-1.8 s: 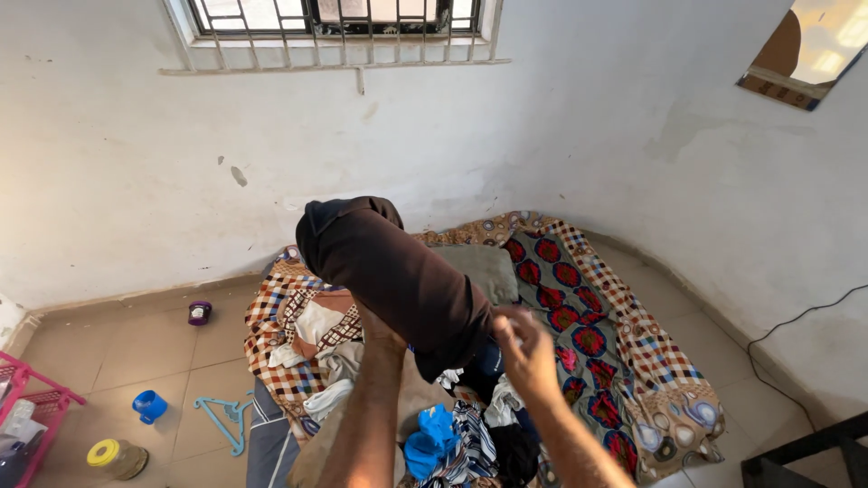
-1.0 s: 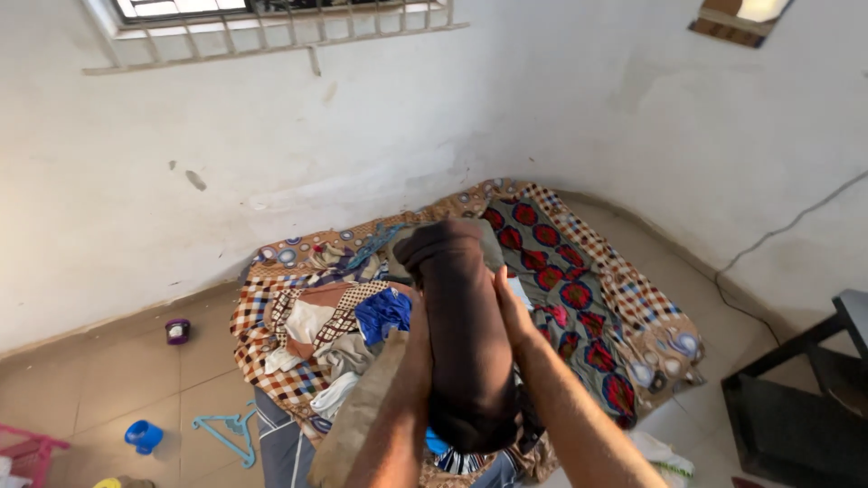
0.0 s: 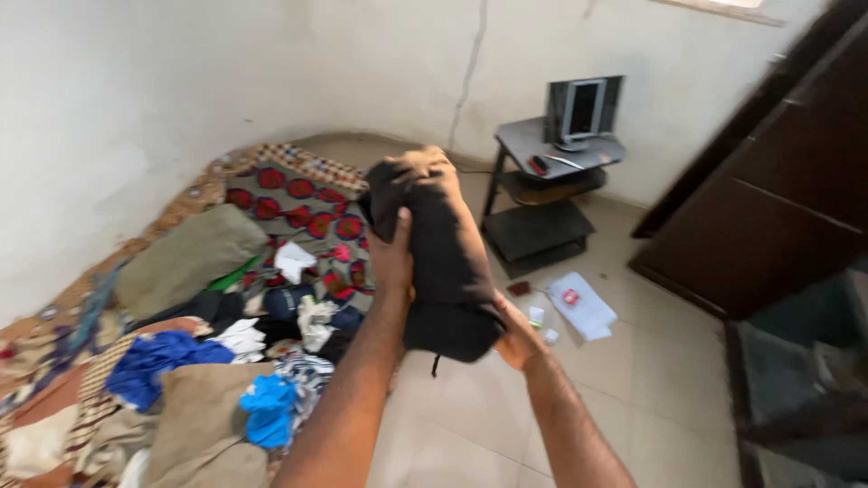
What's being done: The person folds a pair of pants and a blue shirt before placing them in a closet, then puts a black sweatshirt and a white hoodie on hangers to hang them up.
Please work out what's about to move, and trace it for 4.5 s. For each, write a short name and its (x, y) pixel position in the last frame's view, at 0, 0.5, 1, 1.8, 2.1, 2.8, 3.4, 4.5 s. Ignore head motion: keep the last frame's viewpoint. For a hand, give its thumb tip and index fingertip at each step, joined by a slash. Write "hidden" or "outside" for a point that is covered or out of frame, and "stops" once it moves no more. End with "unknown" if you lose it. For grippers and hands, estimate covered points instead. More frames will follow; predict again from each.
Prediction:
dark folded pants: (437, 258) (650, 251) (805, 240) outside outside outside outside outside
left hand: (411, 213)/(379, 215) (645, 213)/(606, 200) (810, 163)/(817, 186) outside outside outside outside outside
right hand: (500, 301)/(476, 283) (657, 328)/(667, 310) (737, 327)/(746, 322) outside outside outside outside outside

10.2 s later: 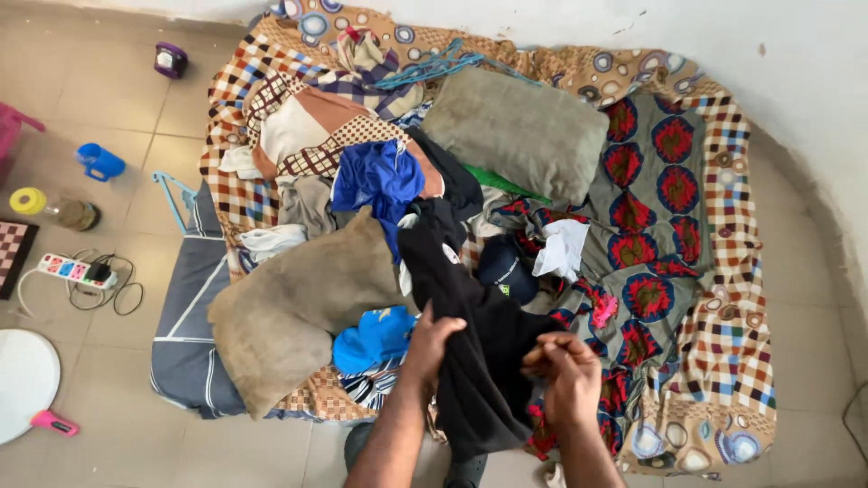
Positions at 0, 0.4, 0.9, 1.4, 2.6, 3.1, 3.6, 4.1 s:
black hoodie with red logo on a green hanger: (475, 339) (472, 338) (594, 336) (536, 388) outside outside outside outside
left hand: (452, 318)/(458, 294) (481, 401)/(484, 339) outside (362, 407)/(359, 360) unknown
right hand: (551, 343)/(543, 337) (571, 347)/(575, 345) (550, 322)/(523, 319) (619, 337)/(573, 319) unknown

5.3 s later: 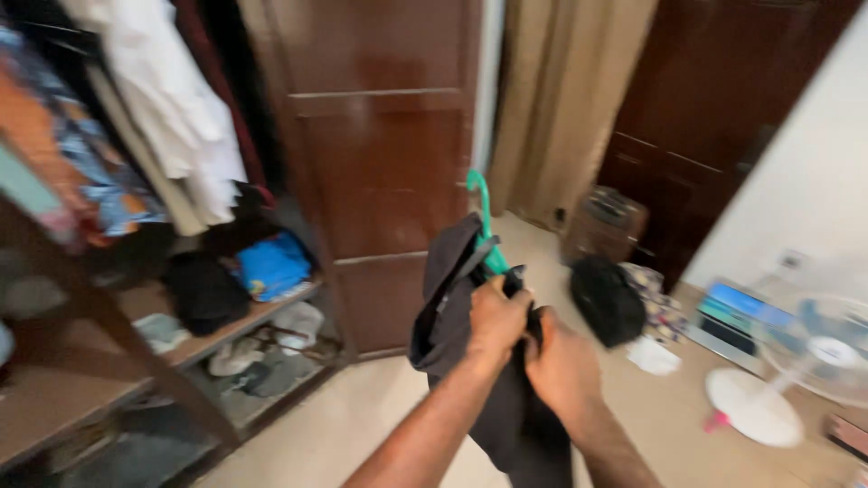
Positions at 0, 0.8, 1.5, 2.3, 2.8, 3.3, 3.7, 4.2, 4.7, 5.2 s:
black hoodie with red logo on a green hanger: (488, 366) (249, 188) (297, 108) (179, 66) (100, 38) outside outside hidden hidden hidden
left hand: (528, 289)/(515, 285) (288, 119)/(279, 109) (94, 78)/(103, 77) (112, 99)/(109, 104) (91, 62)/(68, 61) (83, 66)/(57, 37) (193, 137)/(205, 135) (385, 188)/(419, 194) (665, 364)/(721, 409) outside
right hand: (527, 338)/(538, 320) (336, 137)/(342, 122) (368, 17)/(367, 9) unknown

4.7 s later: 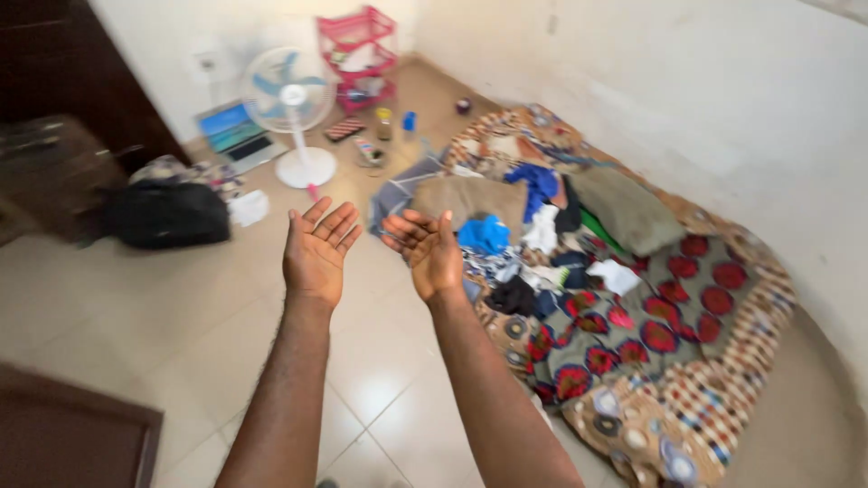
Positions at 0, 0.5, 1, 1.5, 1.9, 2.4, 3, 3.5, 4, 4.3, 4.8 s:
tan pillow: (468, 201) (468, 201) (468, 201) (468, 201) (468, 201) (485, 209) (461, 148) (431, 165) stops
royal blue shirt: (536, 186) (536, 186) (536, 186) (536, 186) (536, 186) (536, 186) (536, 186) (536, 186) (520, 187) (508, 199) (520, 151)
left hand: (289, 213)/(329, 198) (453, 127)/(478, 134) (515, 100)/(532, 110) (510, 97)/(519, 108) (508, 140)/(513, 149) (485, 156)/(488, 164) (486, 162)/(481, 168) (503, 167)/(505, 174) (500, 157)/(503, 169) (514, 148)/(510, 151) (523, 61)/(516, 66)
right hand: (451, 212)/(408, 215) (612, 196)/(583, 194) (643, 173)/(621, 172) (590, 154)/(578, 154) (545, 186)/(542, 188) (536, 201)/(548, 204) (493, 110)/(498, 99) (542, 179)/(543, 178) (516, 159)/(518, 160) (525, 159)/(525, 161) (556, 93)/(558, 94)

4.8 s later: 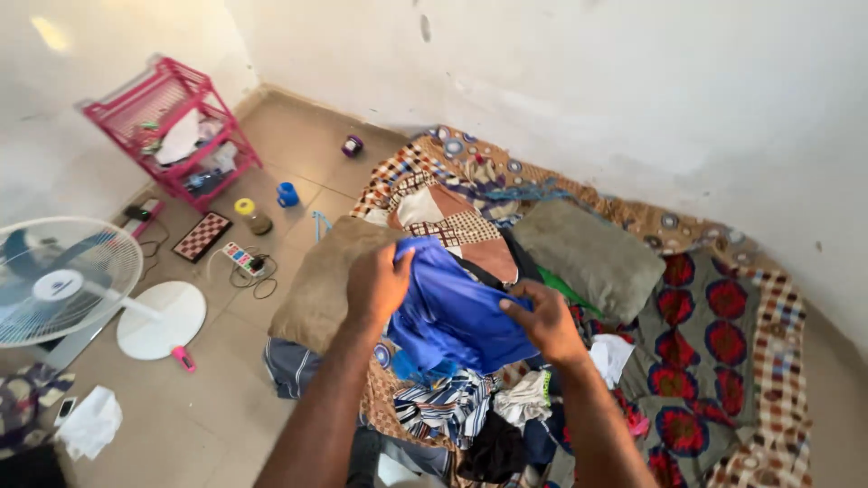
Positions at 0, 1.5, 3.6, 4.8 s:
royal blue shirt: (454, 309) (431, 329) (475, 260) (491, 363)
left hand: (414, 249)/(403, 254) (252, 263)/(260, 256) (348, 320)/(333, 321) (378, 292)/(379, 303)
right hand: (503, 305)/(504, 298) (598, 368)/(585, 377) (574, 381)/(582, 373) (640, 371)/(624, 375)

